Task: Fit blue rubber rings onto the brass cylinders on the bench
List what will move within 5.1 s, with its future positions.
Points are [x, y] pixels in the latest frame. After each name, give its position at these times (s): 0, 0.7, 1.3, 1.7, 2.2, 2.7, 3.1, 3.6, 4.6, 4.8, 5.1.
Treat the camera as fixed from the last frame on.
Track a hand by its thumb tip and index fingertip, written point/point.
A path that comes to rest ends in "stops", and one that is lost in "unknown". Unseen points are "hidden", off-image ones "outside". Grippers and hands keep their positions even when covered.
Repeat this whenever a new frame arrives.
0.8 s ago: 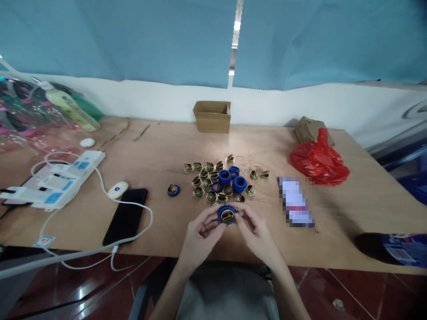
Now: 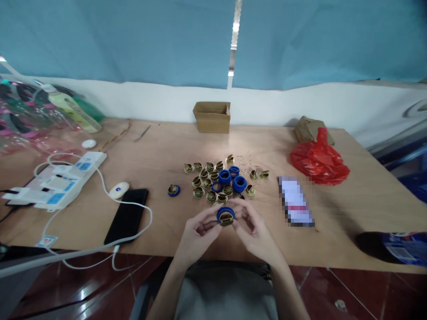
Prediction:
brass cylinder with blue ring: [225, 217] [224, 215] [195, 211] [181, 209] [181, 205] [177, 200] [177, 200] [175, 200] [214, 216] stops
blue rubber ring: [240, 182] [240, 182] [240, 182] [240, 182] [240, 182] [240, 182] [257, 188] [250, 213] stops
left hand: [224, 223]/[225, 205] [220, 212]/[223, 205] [201, 214]/[194, 203] [184, 211]/[183, 201] [185, 206]/[181, 199] [178, 205]/[172, 195] [199, 207]/[199, 202] [182, 200]/[175, 196] [206, 213]/[214, 207] stops
right hand: [235, 220]/[230, 203] [235, 216]/[226, 210] [244, 207]/[240, 203] [248, 204]/[245, 203] [245, 188]/[246, 179] [239, 182]/[239, 173] [257, 190]/[254, 182] [245, 215]/[248, 206] [258, 183]/[258, 179] stops

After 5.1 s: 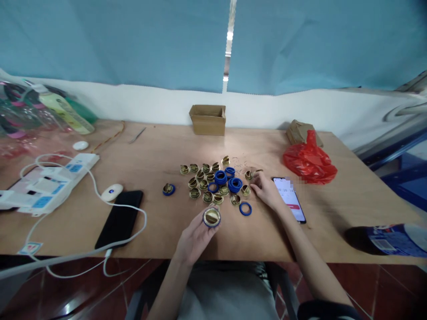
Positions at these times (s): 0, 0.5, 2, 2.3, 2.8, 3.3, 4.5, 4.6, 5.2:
brass cylinder with blue ring: [211, 217] [214, 218] [222, 221] [221, 221] [221, 224] [215, 223] [215, 220] [216, 218] [193, 201]
left hand: [203, 215]/[212, 207] [206, 215]/[214, 207] [223, 228]/[223, 210] [223, 230]/[223, 212] [220, 230]/[222, 215] [207, 223]/[213, 221] [207, 222]/[211, 216] [208, 220]/[211, 215] [196, 204]/[199, 192]
right hand: [252, 185]/[251, 178] [254, 181]/[249, 178] [227, 226]/[233, 225] [227, 225]/[233, 225] [225, 227]/[232, 228] [219, 235]/[224, 244] [220, 225]/[225, 220] [223, 221]/[225, 222] [227, 214]/[223, 212]

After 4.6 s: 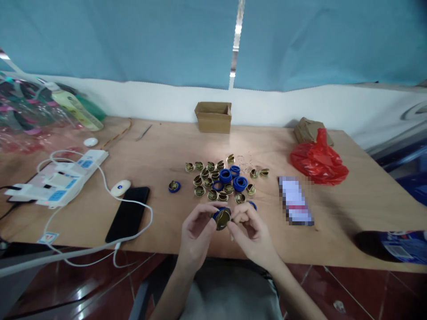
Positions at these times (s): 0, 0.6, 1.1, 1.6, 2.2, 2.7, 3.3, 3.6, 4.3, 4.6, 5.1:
brass cylinder with blue ring: [222, 218] [199, 200] [174, 168] stops
brass cylinder with blue ring: [174, 186] [174, 186] [174, 186] [184, 185] [217, 212] [175, 196] [174, 184] stops
blue rubber ring: [251, 206] [251, 206] [251, 206] [251, 206] [251, 206] [251, 209] [253, 206] [237, 211] [225, 213] [228, 212] [232, 221]
brass cylinder: hidden [218, 207] [218, 207] [218, 207] [218, 207] [218, 207] [218, 208] [225, 213] [226, 212] [229, 212] [232, 225]
left hand: [214, 220]/[217, 214] [202, 202]/[204, 191] [179, 170]/[177, 165] [187, 184]/[189, 182] [211, 206]/[215, 201] [178, 196]/[179, 188] [220, 214]/[217, 204] [224, 218]/[223, 211] [213, 218]/[214, 212] [217, 215]/[220, 210] [222, 220]/[229, 218]
right hand: [229, 221]/[231, 222] [233, 213]/[229, 211] [244, 216]/[241, 219] [251, 212]/[247, 217] [252, 211]/[248, 215] [255, 209]/[255, 207] [249, 210]/[251, 202] [236, 218]/[235, 204] [225, 218]/[223, 208] [227, 217]/[225, 206] [240, 220]/[233, 212]

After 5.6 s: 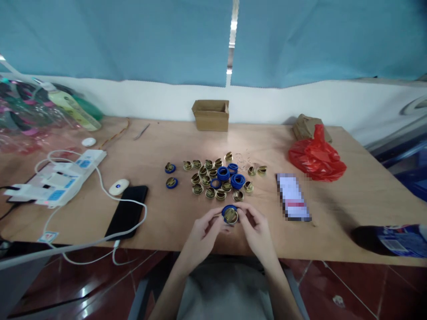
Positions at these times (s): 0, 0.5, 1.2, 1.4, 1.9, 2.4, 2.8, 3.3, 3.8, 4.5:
blue rubber ring: [230, 212] [227, 209] [218, 211] [219, 212] [218, 211] [218, 211] [223, 211] [225, 215] stops
brass cylinder: [231, 216] [227, 214] [218, 211] [219, 212] [218, 211] [218, 211] [223, 211] [227, 215] stops
left hand: [224, 217]/[230, 210] [225, 217]/[227, 209] [224, 219]/[218, 204] [225, 220]/[218, 204] [223, 220]/[217, 204] [223, 219]/[217, 203] [228, 221]/[223, 201] [226, 223]/[222, 202] [226, 224]/[226, 208] [225, 222]/[226, 208]
right hand: [238, 210]/[231, 207] [237, 214]/[232, 204] [257, 183]/[253, 179] [252, 163]/[249, 160] [237, 157]/[238, 157] [241, 153]/[244, 154] [243, 188]/[245, 190] [245, 220]/[243, 223] [236, 220]/[236, 223] [233, 223]/[233, 226]

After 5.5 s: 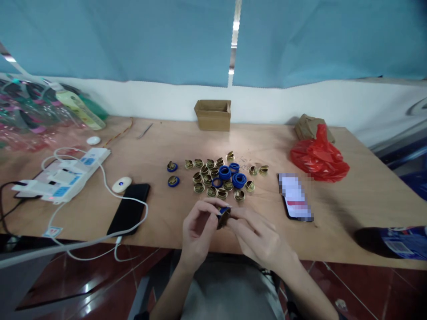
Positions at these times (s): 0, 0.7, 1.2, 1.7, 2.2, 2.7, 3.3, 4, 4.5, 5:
blue rubber ring: [223, 213] [220, 209] [218, 204] [187, 199] [184, 203] [178, 195] stops
brass cylinder: [223, 218] [221, 212] [220, 204] [186, 200] [184, 202] [178, 194] stops
blue rubber ring: [240, 178] [240, 178] [240, 178] [240, 178] [240, 178] [240, 178] [238, 178] [239, 195] [238, 194] [238, 199]
left hand: [213, 215]/[219, 216] [209, 208]/[218, 205] [212, 206]/[216, 201] [189, 201]/[190, 193] [186, 209]/[179, 193] [177, 204]/[171, 191] [218, 213]/[223, 209] [225, 214]/[231, 211] stops
right hand: [236, 227]/[220, 228] [233, 218]/[228, 207] [222, 223]/[213, 218] [234, 220]/[227, 220] [236, 230]/[229, 233] [243, 209]/[239, 207] [245, 184]/[242, 183] [241, 198]/[241, 197] [239, 197]/[240, 193] [238, 203]/[239, 199]

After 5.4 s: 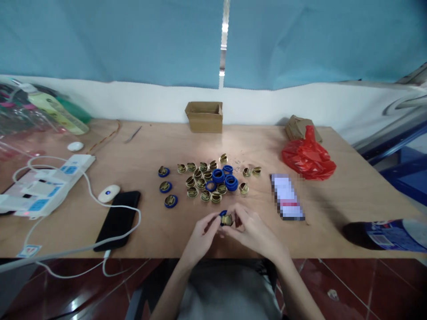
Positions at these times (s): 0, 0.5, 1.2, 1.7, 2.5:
blue rubber ring: [225, 217] [224, 220] [224, 215] [225, 216] [218, 211]
brass cylinder: [227, 220] [223, 225] [225, 215] [225, 217] [219, 211]
left hand: [221, 217]/[226, 214] [217, 219]/[223, 217] [219, 217]/[223, 211] [224, 222]/[225, 210] [221, 219]/[218, 204]
right hand: [226, 225]/[229, 221] [232, 221]/[224, 214] [232, 215]/[227, 215] [232, 220]/[228, 218] [236, 216]/[230, 208]

